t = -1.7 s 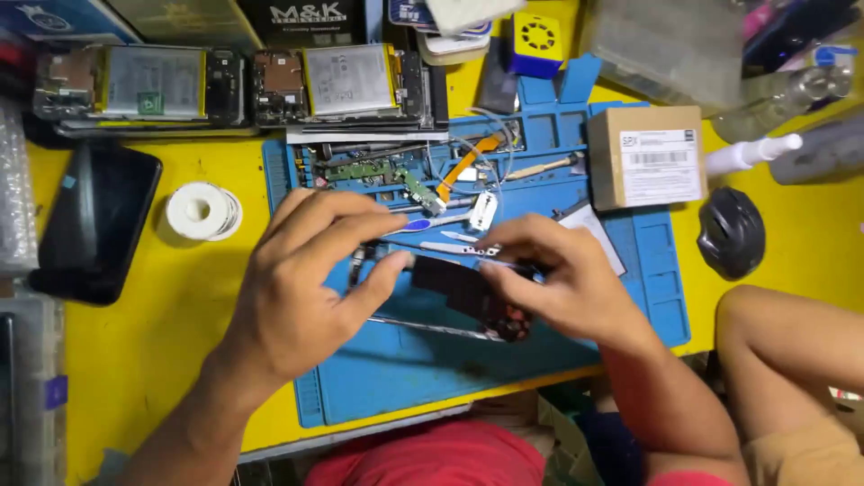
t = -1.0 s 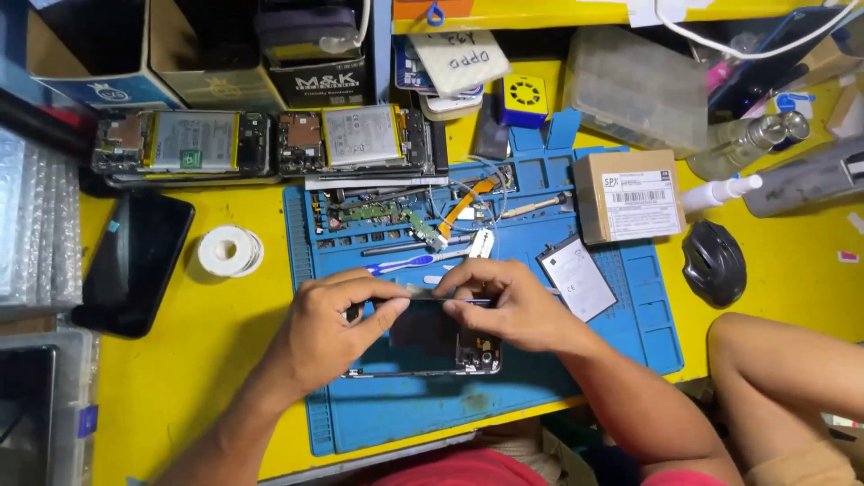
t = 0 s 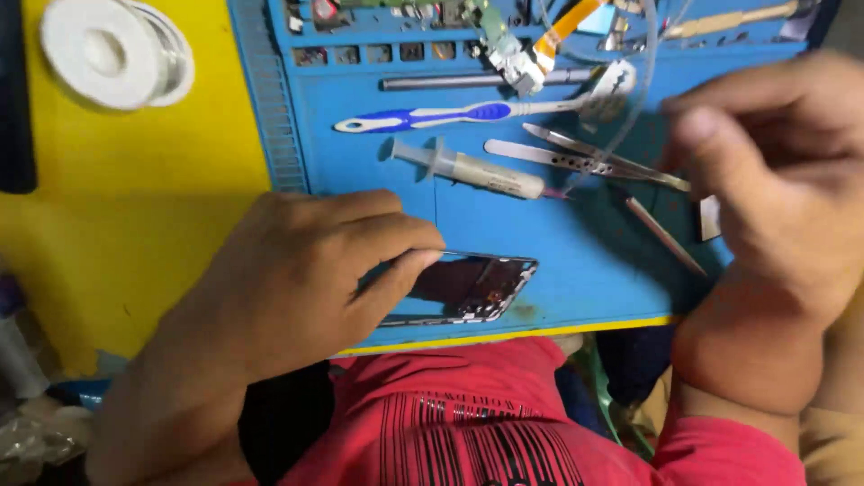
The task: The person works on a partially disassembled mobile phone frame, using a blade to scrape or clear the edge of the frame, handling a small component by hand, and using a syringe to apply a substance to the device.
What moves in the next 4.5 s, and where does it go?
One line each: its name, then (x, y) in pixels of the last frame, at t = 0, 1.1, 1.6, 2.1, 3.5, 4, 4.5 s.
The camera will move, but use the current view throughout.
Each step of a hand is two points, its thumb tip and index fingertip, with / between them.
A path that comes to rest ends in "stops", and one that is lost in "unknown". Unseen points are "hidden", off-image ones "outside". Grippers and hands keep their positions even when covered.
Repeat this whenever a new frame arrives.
black phone frame: (432, 288) (447, 289) (492, 333) stops
syringe with pink tip: (475, 171) (477, 150) (489, 234) stops
tiny thin phone component: hidden hidden (529, 265) (532, 271) (531, 276) (529, 293) (526, 284)
left hand: (428, 250)/(427, 253) (429, 173)/(427, 227) (509, 281)/(516, 267) (510, 289)/(523, 273) (510, 292)/(518, 280) (531, 298)/(520, 274) (526, 292)/(516, 273)
right hand: (683, 112)/(687, 105) (515, 186)/(538, 150) (553, 257)/(531, 255) (540, 277)/(528, 262) (534, 274)/(535, 266) (543, 315)/(540, 288) (534, 303)/(537, 275)

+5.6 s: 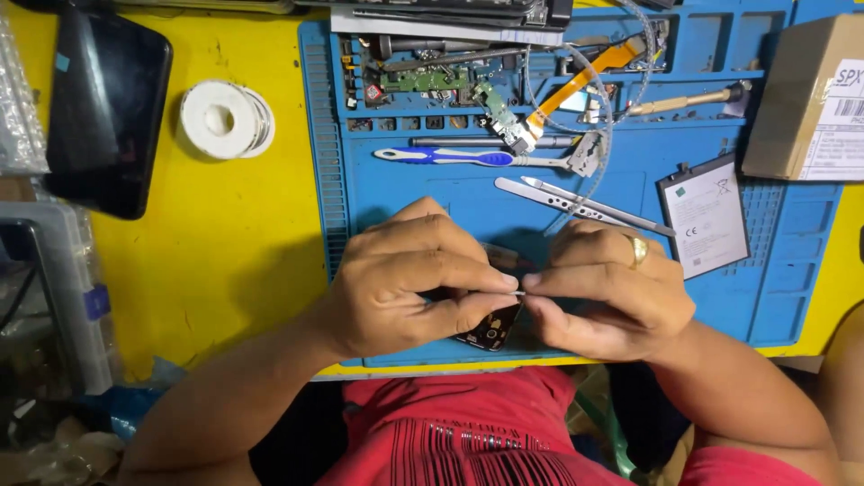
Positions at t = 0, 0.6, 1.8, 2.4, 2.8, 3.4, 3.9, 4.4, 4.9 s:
tiny thin phone component: (518, 293) (521, 302) (526, 260) (522, 251) (524, 246) (517, 285) (519, 291) (519, 307) (517, 315)
left hand: (512, 298)/(510, 281) (514, 304)/(514, 291) (517, 268)/(538, 251) (518, 267)/(530, 247) (514, 263)/(529, 246) (496, 302)/(506, 275) (484, 308)/(504, 288) (507, 304)/(513, 286) (498, 305)/(512, 294)
right hand: (524, 301)/(534, 278) (526, 316)/(530, 292) (523, 264)/(520, 246) (524, 252)/(513, 235) (526, 248)/(508, 234) (520, 286)/(518, 277) (518, 293)/(527, 280) (524, 308)/(527, 298) (517, 316)/(525, 303)

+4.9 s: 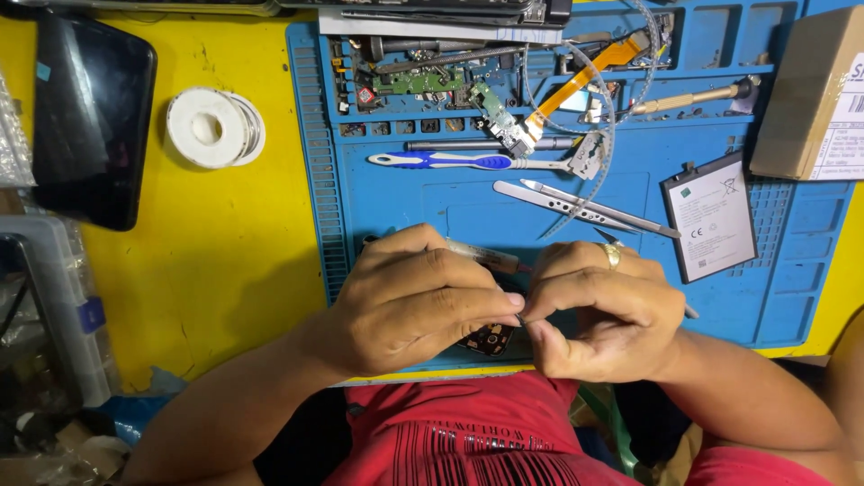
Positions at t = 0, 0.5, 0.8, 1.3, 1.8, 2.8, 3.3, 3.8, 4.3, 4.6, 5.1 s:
left hand: (501, 311)/(516, 300) (501, 314)/(516, 304) (501, 316)/(516, 302) (498, 313)/(516, 306) (500, 313)/(515, 306) (497, 307)/(517, 301) (498, 308)/(521, 306) (503, 316)/(524, 311) (514, 323)/(520, 314) (511, 316)/(518, 312) (508, 316)/(516, 305)
right hand: (521, 321)/(528, 307) (522, 326)/(527, 309) (521, 325)/(528, 311) (520, 328)/(526, 312) (522, 326)/(528, 313) (521, 325)/(525, 311) (527, 332)/(526, 312) (531, 339)/(532, 320) (529, 329)/(536, 310) (526, 331)/(535, 308) (526, 324)/(536, 306)

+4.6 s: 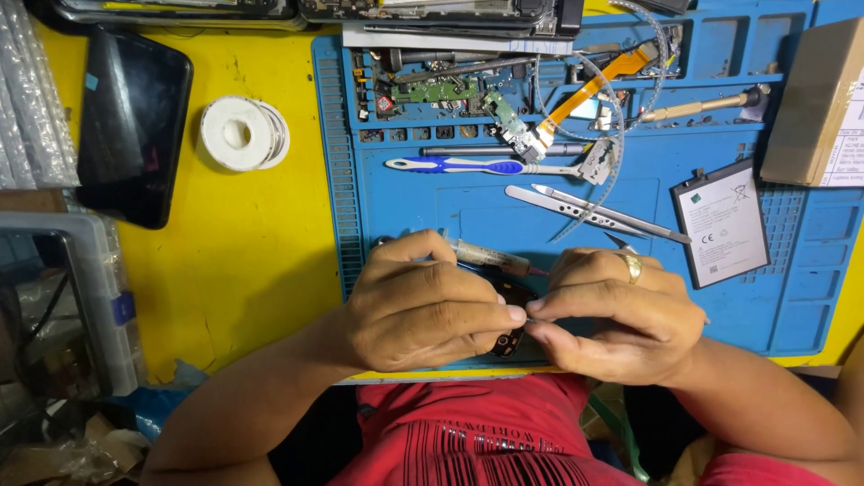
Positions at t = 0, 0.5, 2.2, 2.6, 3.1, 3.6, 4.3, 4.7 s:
tiny thin phone component: (528, 317) (526, 312) (464, 393) (461, 371) (461, 367) (472, 367) (470, 368) (479, 375)
left hand: (512, 310)/(518, 305) (509, 310)/(517, 299) (466, 397)/(464, 390) (457, 367)/(456, 361) (453, 367)/(452, 357) (460, 372)/(457, 362) (461, 380)/(460, 371) (469, 382)/(468, 375)

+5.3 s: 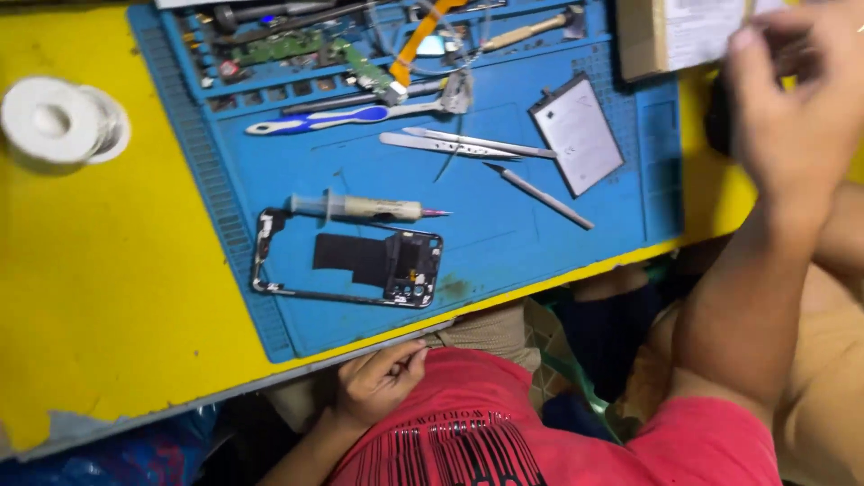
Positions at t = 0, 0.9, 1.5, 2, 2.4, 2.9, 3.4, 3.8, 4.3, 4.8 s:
curled clear plastic strip: (479, 51) (479, 51) (444, 4) outside outside outside outside outside outside hidden
left hand: (423, 352)/(420, 344) (410, 347)/(408, 346) (414, 351)/(411, 344) (415, 350)/(412, 342) (415, 348)/(411, 339) (405, 324)/(403, 318) (401, 324)/(398, 318) (480, 340)/(481, 336) (480, 367)/(484, 357) (497, 374)/(500, 365)
right hand: (746, 38)/(756, 44) (426, 147)/(405, 140) (448, 54)/(427, 43) (537, 15)/outside (539, 104)/(542, 92) (474, 105)/(484, 104) (512, 146)/(523, 87) (399, 116)/(408, 120) (522, 322)/(527, 314) (530, 326)/(536, 318)

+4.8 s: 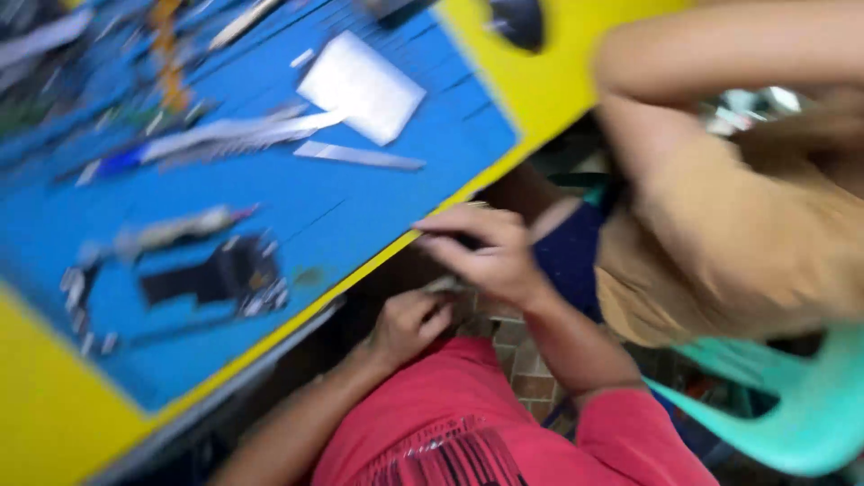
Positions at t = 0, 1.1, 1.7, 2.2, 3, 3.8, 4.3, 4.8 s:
double-edge razor blade: hidden (416, 290) (399, 299) (403, 308) stops
left hand: (451, 304)/(450, 295) (380, 311)/(366, 305) (380, 305)/(358, 305) (384, 316)/(378, 302) (374, 314)/(367, 324) (372, 308)/(366, 306) stops
right hand: (421, 238)/(416, 227) (410, 289)/(401, 282) (390, 288)/(385, 287) (402, 287)/(392, 286) (401, 292)/(391, 289) stops

